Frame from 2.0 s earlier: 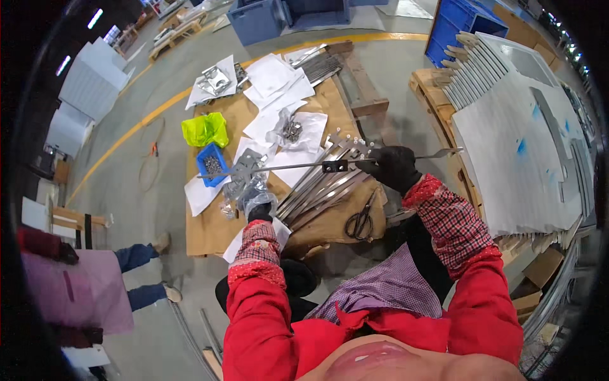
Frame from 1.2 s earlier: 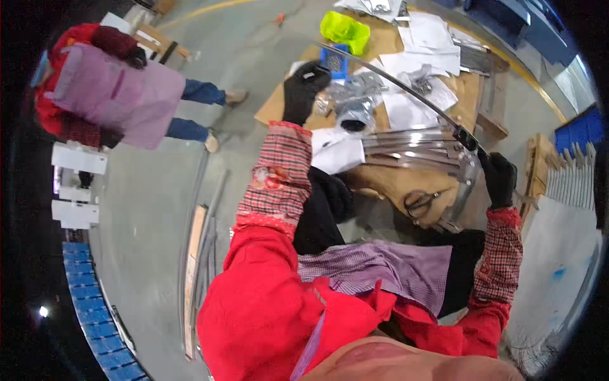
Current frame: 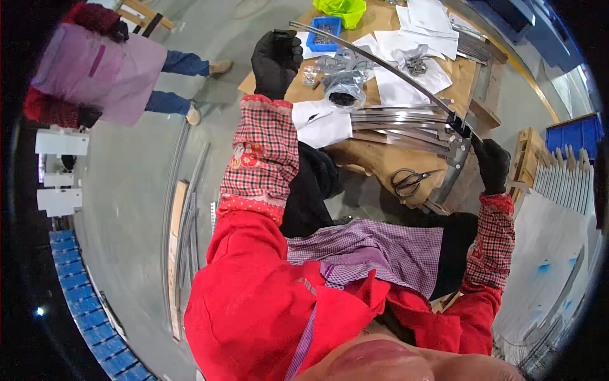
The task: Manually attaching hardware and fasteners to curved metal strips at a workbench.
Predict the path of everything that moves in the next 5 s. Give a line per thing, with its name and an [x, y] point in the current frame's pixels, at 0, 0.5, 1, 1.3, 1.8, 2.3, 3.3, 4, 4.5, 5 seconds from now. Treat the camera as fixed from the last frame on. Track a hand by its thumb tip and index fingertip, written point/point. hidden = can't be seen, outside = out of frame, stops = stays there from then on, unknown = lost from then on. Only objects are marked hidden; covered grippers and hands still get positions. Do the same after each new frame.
long metal strip with several black clips: [423, 91] [422, 91] [419, 93] [421, 93] [418, 95] [426, 100] [434, 120] [437, 128] [444, 129] [449, 121]
small black plastic clip: [284, 37] [284, 45] [282, 48] [282, 43] [282, 43] [290, 50] hidden hidden hidden hidden
left hand: [274, 36]/[290, 30] [272, 37]/[286, 35] [276, 40]/[282, 35] [275, 38]/[281, 33] [271, 39]/[285, 38] [295, 57]/[290, 43] [277, 32]/[291, 43] [289, 31]/[299, 38] [306, 28]/[318, 35] [292, 24]/[313, 29]
right hand: [476, 142]/[481, 150] [475, 141]/[480, 148] [472, 140]/[479, 150] [474, 141]/[480, 149] [473, 142]/[480, 151] [480, 144]/[488, 148] [474, 153]/[483, 159] [474, 165]/[482, 172] [475, 159]/[483, 167] [493, 170]/[500, 170]

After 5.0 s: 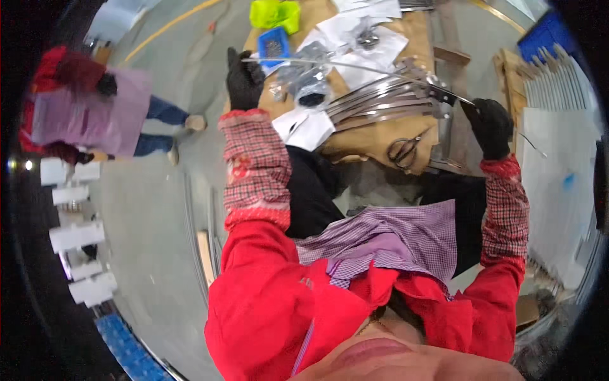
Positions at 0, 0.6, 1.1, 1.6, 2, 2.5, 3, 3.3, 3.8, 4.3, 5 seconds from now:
long metal strip with several black clips: [400, 77] [387, 70] [396, 65] [383, 71] [385, 65] [376, 85] [375, 99] [385, 103] [392, 89] [396, 82] [402, 59]
small black plastic clip: hidden hidden hidden hidden [373, 89] [373, 99] [388, 104] hidden hidden hidden hidden
left hand: [227, 56]/[246, 52] [222, 57]/[244, 49] [249, 44]/[268, 42] [372, 62]/[385, 79] [391, 86]/[388, 76] [374, 99]/[370, 90] [380, 111]/[380, 103] [373, 112]/[371, 104] [406, 92]/[403, 90] [398, 85]/[397, 81] [380, 65]/[379, 60]
right hand: [468, 104]/[474, 101] [468, 98]/[476, 98] [463, 98]/[467, 98] [434, 91]/[436, 84] [434, 87]/[436, 81] [424, 95]/[420, 76] [400, 111]/[396, 90] [392, 112]/[391, 99] [418, 101]/[417, 86] [413, 92]/[414, 75] [420, 63]/[421, 54]

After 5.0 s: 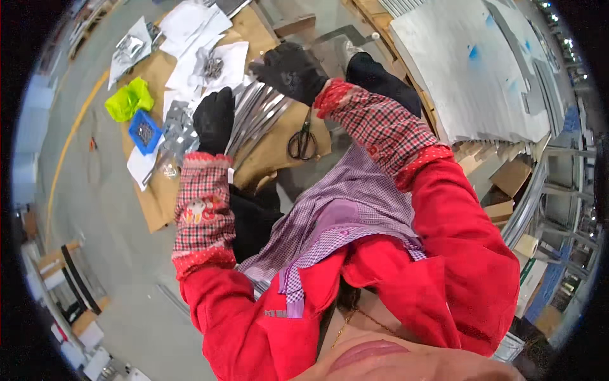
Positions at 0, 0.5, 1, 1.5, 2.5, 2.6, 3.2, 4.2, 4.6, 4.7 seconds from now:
long metal strip with several black clips: [243, 88] [229, 88] [232, 107] [227, 83] [234, 82] [231, 82] [218, 87] stops
left hand: [232, 100]/[229, 96] [216, 103]/[214, 98] [223, 121]/[221, 121] [220, 95]/[218, 97] [224, 93]/[222, 93] [221, 94]/[220, 94] [210, 100]/[207, 90] [203, 176]/[197, 171] [195, 168]/[186, 164] [195, 167]/[185, 164]
right hand: [261, 75]/[257, 66] [248, 74]/[240, 66] [251, 96]/[246, 90] [240, 77]/[235, 72] [245, 75]/[240, 70] [242, 72]/[237, 67] [245, 96]/[244, 95] [255, 101]/[250, 96] [238, 108]/[240, 105] [239, 107]/[240, 103]

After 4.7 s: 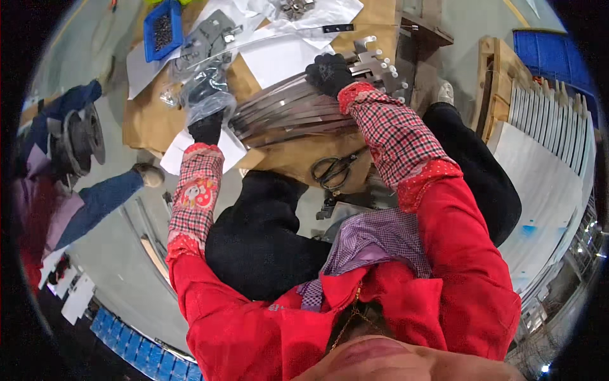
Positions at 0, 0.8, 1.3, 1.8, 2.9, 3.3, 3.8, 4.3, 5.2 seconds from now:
long curved metal strip: hidden [302, 81] [315, 77] [339, 71] outside [327, 26] [321, 33] [338, 36] [330, 32]
small black plastic clip: hidden hidden [217, 108] [198, 125] [127, 122] [122, 122] [120, 125] [123, 122] [123, 120]
left hand: [219, 102]/[210, 90] [215, 108]/[208, 97] [219, 123]/[215, 115] [212, 130]/[202, 116] [141, 125]/[124, 100] [133, 138]/[112, 110] [134, 134]/[115, 106] [131, 139]/[110, 109] [144, 78]/[141, 67]
right hand: [310, 78]/[313, 73] [318, 74]/[321, 70] [363, 72]/[368, 67] [431, 60]/[438, 51] [494, 64]/[493, 61] [494, 67]/[500, 73] [496, 66]/[501, 74] [505, 73]/[509, 70] [509, 78]/[517, 74]

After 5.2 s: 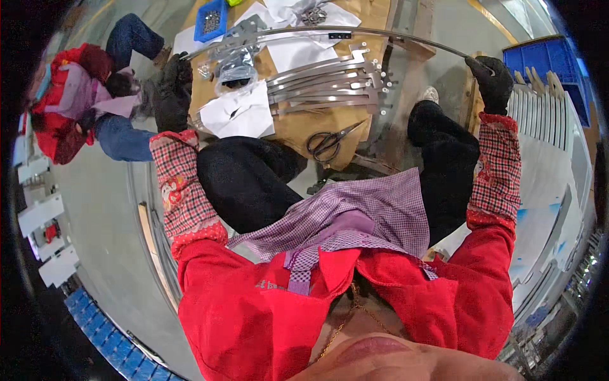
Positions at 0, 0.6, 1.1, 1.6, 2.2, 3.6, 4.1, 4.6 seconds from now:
long curved metal strip: [338, 29] [345, 25] [343, 23] [345, 21] [362, 26] [373, 33] [352, 35] [368, 78]
small black plastic clip: [183, 60] [204, 39] [198, 40] [206, 36] hidden hidden [284, 36] [298, 73]
left hand: [209, 36]/[208, 29] [204, 52]/[200, 36] [204, 46]/[195, 28] [199, 43]/[201, 24] [197, 57]/[197, 41] [251, 39]/[264, 26] [303, 59]/[312, 48] [247, 91]/[249, 87]
right hand: [466, 63]/[475, 61] [474, 73]/[478, 72] [472, 69]/[472, 68] [470, 67]/[471, 67] [447, 60]/[455, 60] [436, 64]/[454, 72] [434, 64]/[451, 75] [434, 109]/[449, 118]

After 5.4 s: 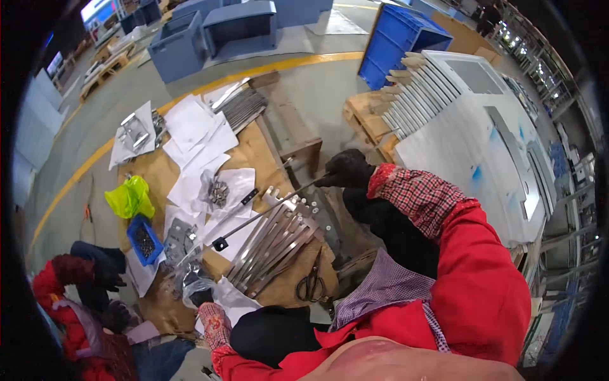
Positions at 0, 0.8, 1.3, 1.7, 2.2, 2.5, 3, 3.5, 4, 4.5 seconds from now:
long curved metal strip: [268, 211] [265, 198] [266, 188] [259, 190] [250, 200] [236, 196] [239, 204] [241, 217] stops
small black plastic clip: [220, 244] [234, 218] [238, 205] [231, 208] [218, 222] [203, 219] [212, 226] [220, 219] stops
small black plastic clip: hidden hidden hidden [213, 314] [176, 310] [148, 302] [155, 293] [149, 291] stops
left hand: [206, 275]/[199, 268] [206, 291]/[198, 286] [212, 292]/[206, 288] [212, 311]/[210, 307] [172, 313]/[170, 305] [148, 310]/[145, 299] [154, 302]/[147, 290] [155, 298]/[143, 288] [155, 299]/[142, 294] [152, 297]/[140, 293]
right hand: [323, 181]/[337, 173] [331, 169]/[349, 162] [335, 164]/[354, 158] [331, 163]/[349, 157] [327, 167]/[347, 158] [327, 167]/[341, 157] [333, 169]/[347, 159] [334, 163]/[353, 157] stops

